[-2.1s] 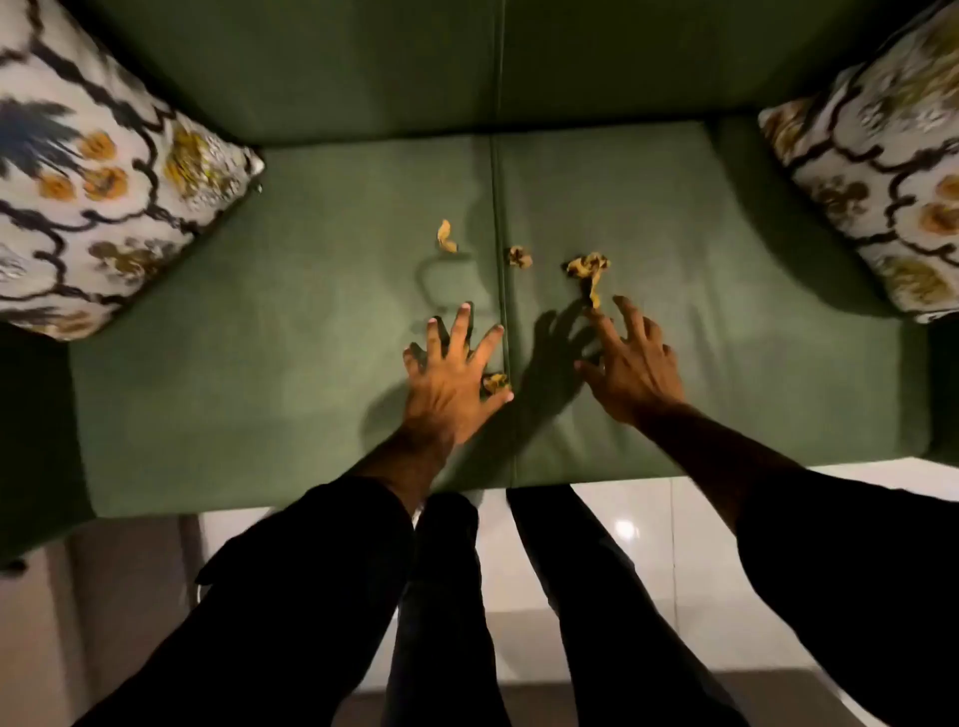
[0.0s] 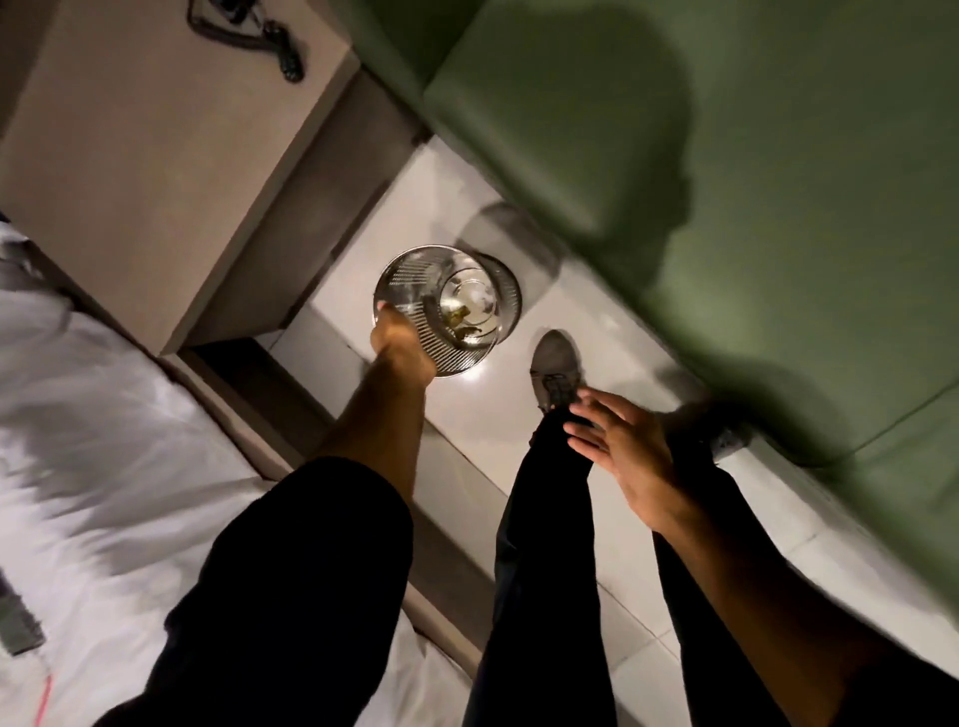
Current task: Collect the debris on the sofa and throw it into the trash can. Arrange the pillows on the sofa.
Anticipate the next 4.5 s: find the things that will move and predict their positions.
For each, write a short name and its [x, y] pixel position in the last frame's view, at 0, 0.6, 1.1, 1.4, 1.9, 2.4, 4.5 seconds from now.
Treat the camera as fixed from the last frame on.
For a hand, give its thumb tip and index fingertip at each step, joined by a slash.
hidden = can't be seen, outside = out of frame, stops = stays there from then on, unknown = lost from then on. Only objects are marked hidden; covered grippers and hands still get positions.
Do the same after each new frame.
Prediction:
large yellow-brown peel scrap: outside outside outside [947, 394] [502, 327] hidden hidden
left hand: [400, 318]/[396, 298] outside outside outside [485, 317]/[481, 311] [425, 306]/[423, 274] outside
right hand: [585, 408]/[579, 398] outside outside outside [518, 318]/[505, 320] [517, 312]/[514, 282] outside

